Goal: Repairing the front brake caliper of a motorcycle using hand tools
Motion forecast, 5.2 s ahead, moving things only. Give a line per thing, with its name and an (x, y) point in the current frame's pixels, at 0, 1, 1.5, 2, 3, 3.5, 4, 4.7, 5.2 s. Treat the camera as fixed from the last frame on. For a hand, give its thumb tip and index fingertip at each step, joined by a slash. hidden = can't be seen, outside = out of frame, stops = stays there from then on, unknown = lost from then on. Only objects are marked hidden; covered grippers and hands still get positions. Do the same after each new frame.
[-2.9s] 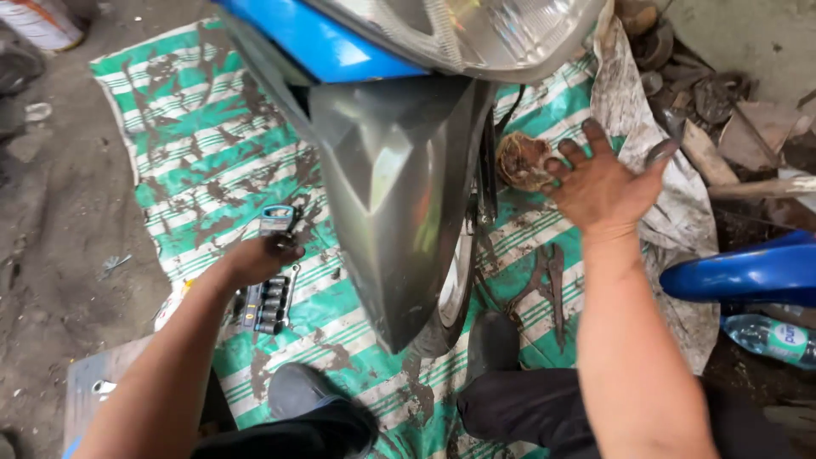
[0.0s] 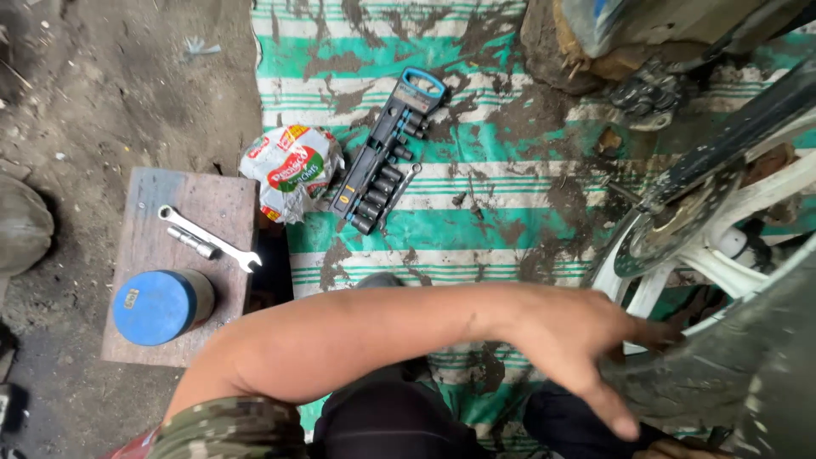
motorcycle front wheel with white rim: (720, 261) (754, 286) (753, 261) (707, 223) (775, 259) outside stops
left hand: (615, 422)/(655, 344) outside/(753, 415) outside/(780, 400) outside/(809, 388) (273, 347)/(279, 339) (525, 388)/(534, 328) outside (752, 444)/(724, 374) (599, 407)/(574, 344)

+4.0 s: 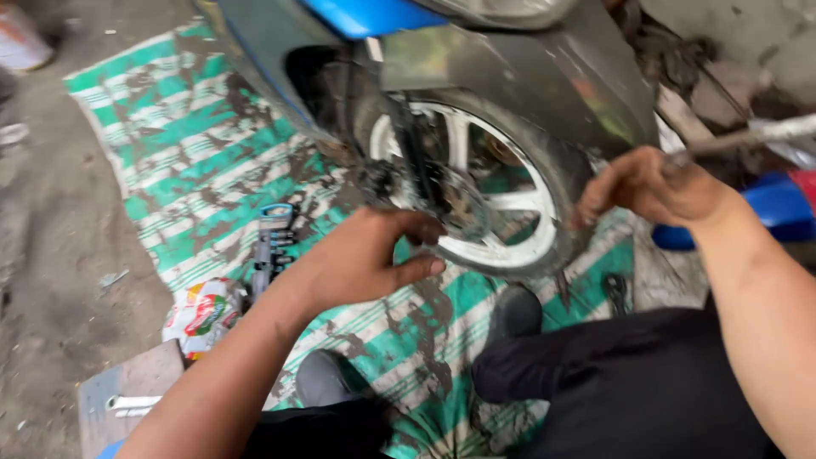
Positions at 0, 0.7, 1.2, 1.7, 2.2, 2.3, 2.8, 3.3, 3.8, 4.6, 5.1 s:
dirty beige rag: hidden hidden hidden (636, 362) (636, 362) (636, 362) (624, 381) (610, 380) (595, 383) (602, 377) (619, 364)
left hand: (430, 269)/(431, 240) (427, 279)/(422, 254) (381, 321)/(376, 298) (342, 326)/(344, 303) (416, 296)/(415, 299) (449, 282)/(449, 287) (629, 386)/(614, 363) (582, 362)/(562, 356) (582, 356)/(569, 349) (587, 348)/(573, 348) (601, 337)/(582, 349)
right hand: (651, 160)/(600, 205) (635, 72)/(594, 123) (795, 130)/(666, 167) outside/(710, 241) (672, 380)/(622, 369) (638, 379)/(594, 368) (760, 406)/(666, 357) (700, 391)/(645, 362) (673, 366)/(629, 353) (668, 337)/(613, 341) (712, 383)/(639, 354)

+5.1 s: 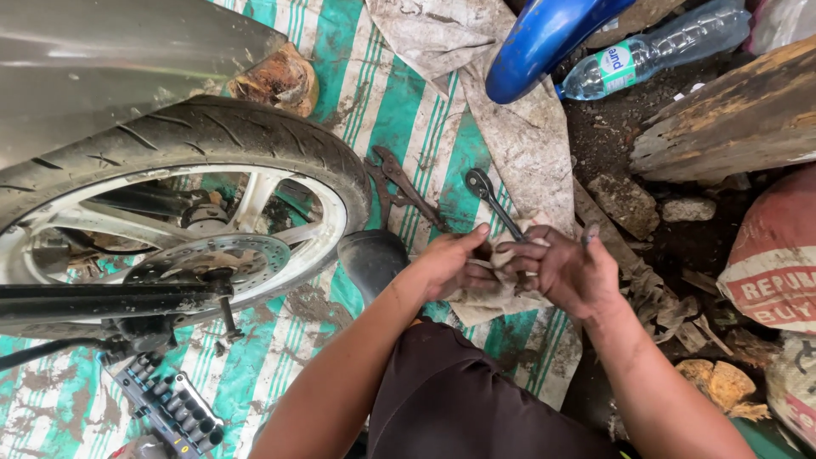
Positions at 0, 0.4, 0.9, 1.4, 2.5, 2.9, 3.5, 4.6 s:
dirty beige rag: (500, 278) (492, 278) (492, 281) (508, 272) (510, 267) (489, 248) (487, 243) (491, 269)
left hand: (492, 234)/(488, 249) (494, 250)/(482, 241) (499, 243)/(474, 232) (515, 256)/(510, 246) (524, 227)/(522, 222) (502, 210)/(498, 200) (500, 214)/(489, 204) (485, 238)/(479, 215)
right hand: (599, 231)/(528, 235) (602, 232)/(536, 226) (603, 229)/(541, 224) (508, 264)/(514, 257) (533, 250)/(540, 225) (500, 244)/(527, 202) (497, 238)/(503, 221) (558, 267)/(516, 214)

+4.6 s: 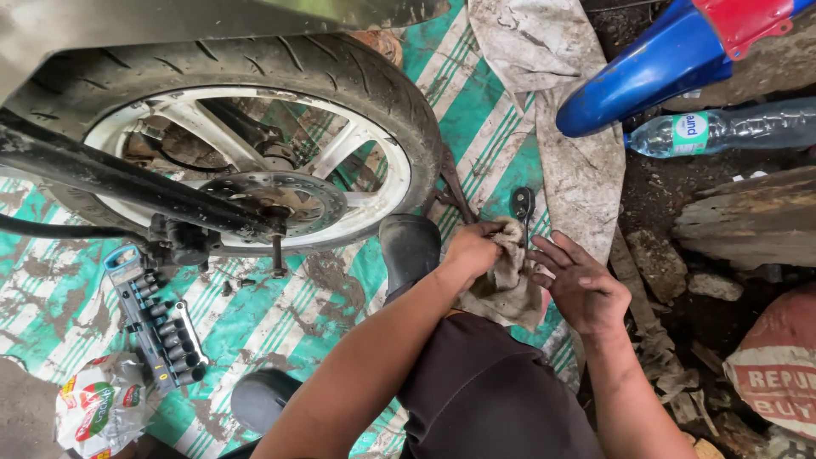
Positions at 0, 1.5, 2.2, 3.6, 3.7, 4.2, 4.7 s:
dirty beige rag: (507, 278) (517, 244) hidden hidden hidden hidden hidden
black brake caliper: (179, 242) (179, 242) (179, 242) (173, 325) (176, 326) (219, 293) (237, 294)
left hand: (506, 248)/(506, 225) (528, 235)/(520, 239) (380, 330)/(367, 320) (145, 306)/(158, 283) (138, 300)/(164, 280) (170, 275)/(194, 250) (201, 266)/(216, 256)
right hand: (579, 292)/(551, 232) (513, 261)/(523, 238) (534, 241)/(540, 220) (374, 365)/(384, 335) (362, 363)/(363, 327) (286, 367)/(281, 349) (296, 346)/(285, 327)

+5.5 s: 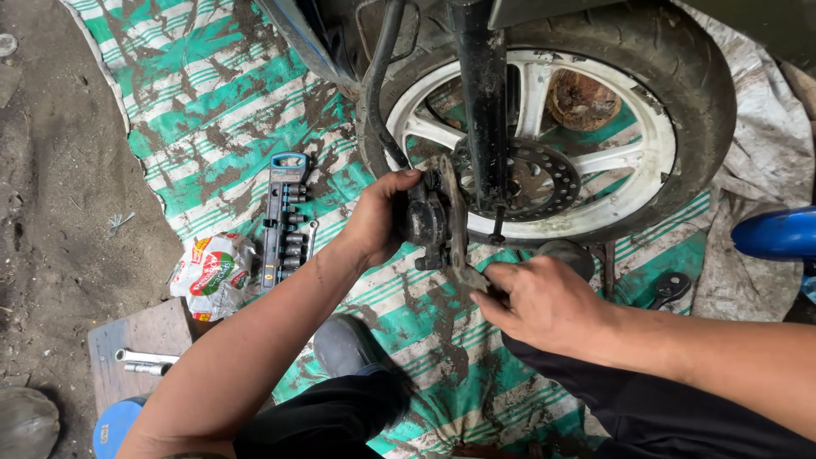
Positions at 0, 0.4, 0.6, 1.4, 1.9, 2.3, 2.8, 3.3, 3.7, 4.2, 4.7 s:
black brake caliper: (431, 219) (432, 213) (433, 215) (440, 206) (445, 218) (448, 223) (438, 228) (439, 225) (438, 221) (436, 221) (440, 226)
left hand: (415, 174)/(430, 182) (405, 169)/(425, 175) (406, 167)/(426, 174) (408, 159)/(427, 168) (415, 174)/(430, 178) (422, 183)/(432, 178) (415, 178)/(439, 187) (426, 167)/(452, 187) (426, 160)/(454, 187) (424, 162)/(452, 185) (429, 172)/(453, 189)
right hand: (478, 299)/(505, 303) (475, 299)/(509, 308) (469, 291)/(501, 309) (482, 249)/(525, 274) (496, 275)/(504, 268) (496, 244)/(496, 253) (478, 250)/(485, 173) (469, 247)/(474, 190) (482, 243)/(478, 194) (492, 258)/(489, 190) (493, 264)/(492, 197)

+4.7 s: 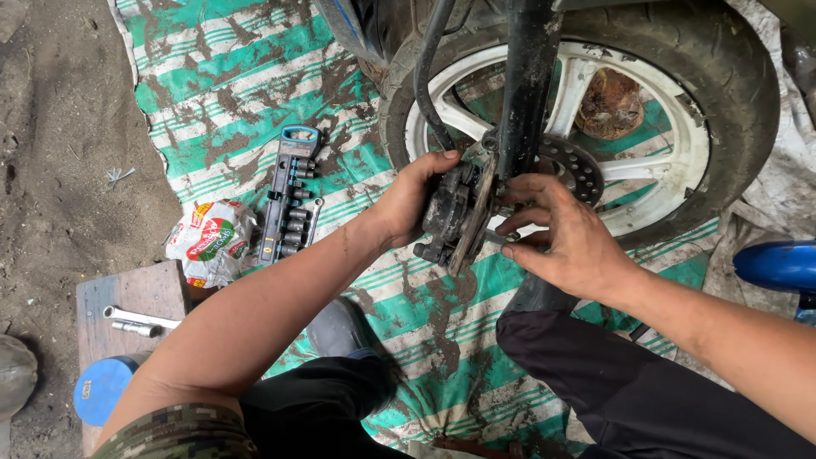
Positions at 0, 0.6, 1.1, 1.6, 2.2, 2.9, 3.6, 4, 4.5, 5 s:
black brake caliper: (459, 210) (466, 199) (469, 194) (474, 206) (463, 211) (465, 222) (463, 208) stops
left hand: (457, 153)/(476, 174) (450, 136)/(479, 164) (446, 137)/(484, 164) (457, 147)/(482, 176) (449, 155)/(481, 172) (450, 168)/(479, 175) (446, 159)/(468, 171) stops
right hand: (510, 254)/(517, 186) (498, 271)/(518, 170) (494, 268)/(533, 158) (490, 270)/(514, 165) (497, 276)/(507, 192) (504, 268)/(509, 204) (505, 260)/(502, 198) (505, 259)/(497, 206) (508, 266)/(494, 210) (508, 273)/(493, 208)

